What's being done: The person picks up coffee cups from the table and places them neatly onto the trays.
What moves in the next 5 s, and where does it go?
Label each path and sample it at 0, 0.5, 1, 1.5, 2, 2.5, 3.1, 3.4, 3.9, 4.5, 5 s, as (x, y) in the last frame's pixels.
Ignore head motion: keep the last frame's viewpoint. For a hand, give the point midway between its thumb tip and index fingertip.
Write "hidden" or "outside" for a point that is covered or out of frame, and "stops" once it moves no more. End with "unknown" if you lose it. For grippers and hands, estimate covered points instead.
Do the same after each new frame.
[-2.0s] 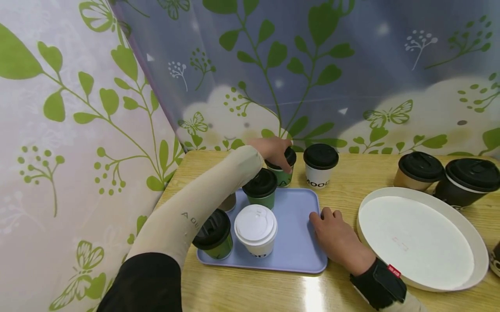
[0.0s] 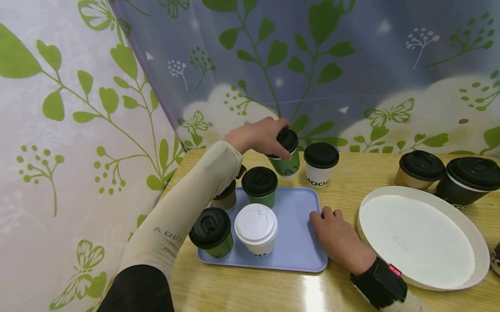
green paper cup with dark lettering and black lid: (285, 153) (290, 160) (295, 171) (298, 174) (298, 180) (298, 185) (296, 184) (298, 183) (300, 184) stops
left hand: (290, 142) (295, 150) (301, 162) (304, 166) (304, 170) (305, 175) (303, 175) (304, 174) (307, 175) stops

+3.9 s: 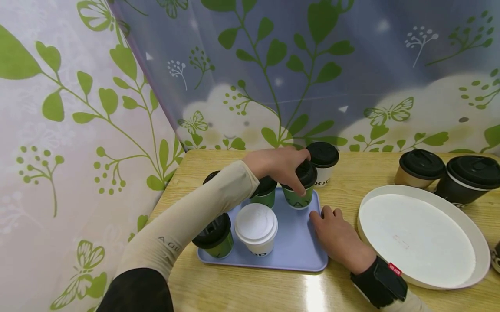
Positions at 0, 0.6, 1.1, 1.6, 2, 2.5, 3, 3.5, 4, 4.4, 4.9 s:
left hand: (306, 174) (308, 173) (308, 174) (308, 176) (308, 179) (309, 178) (309, 179) (310, 178) (310, 177) (318, 160) (328, 148)

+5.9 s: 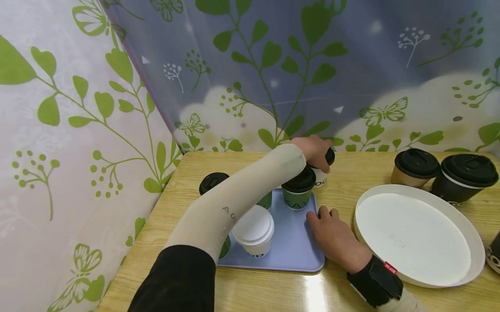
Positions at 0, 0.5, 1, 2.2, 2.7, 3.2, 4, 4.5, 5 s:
white paper cup with black lettering and black lid: (320, 166) (320, 166) (329, 156) (355, 193) (321, 224) (306, 223) (301, 223) (300, 228) (301, 232)
left hand: (329, 157) (328, 156) (340, 146) (362, 183) (331, 218) (314, 218) (308, 215) (309, 221) (309, 226)

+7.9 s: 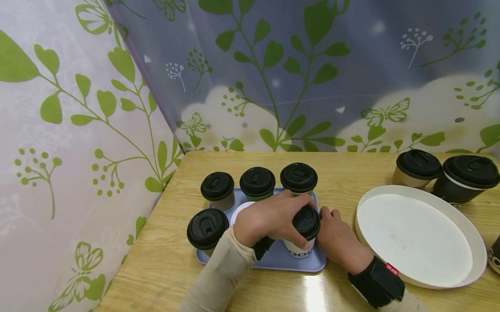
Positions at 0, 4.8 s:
left hand: (308, 225) (363, 235)

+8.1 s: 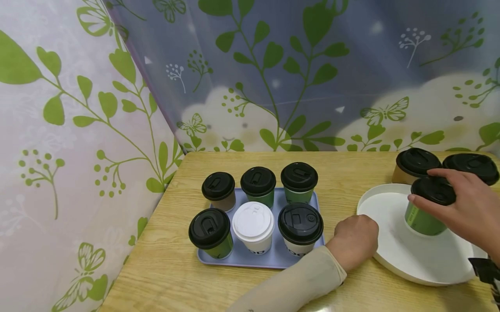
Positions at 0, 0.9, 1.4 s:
green paper cup with light green label and black lid: (430, 205) (426, 198) (430, 195)

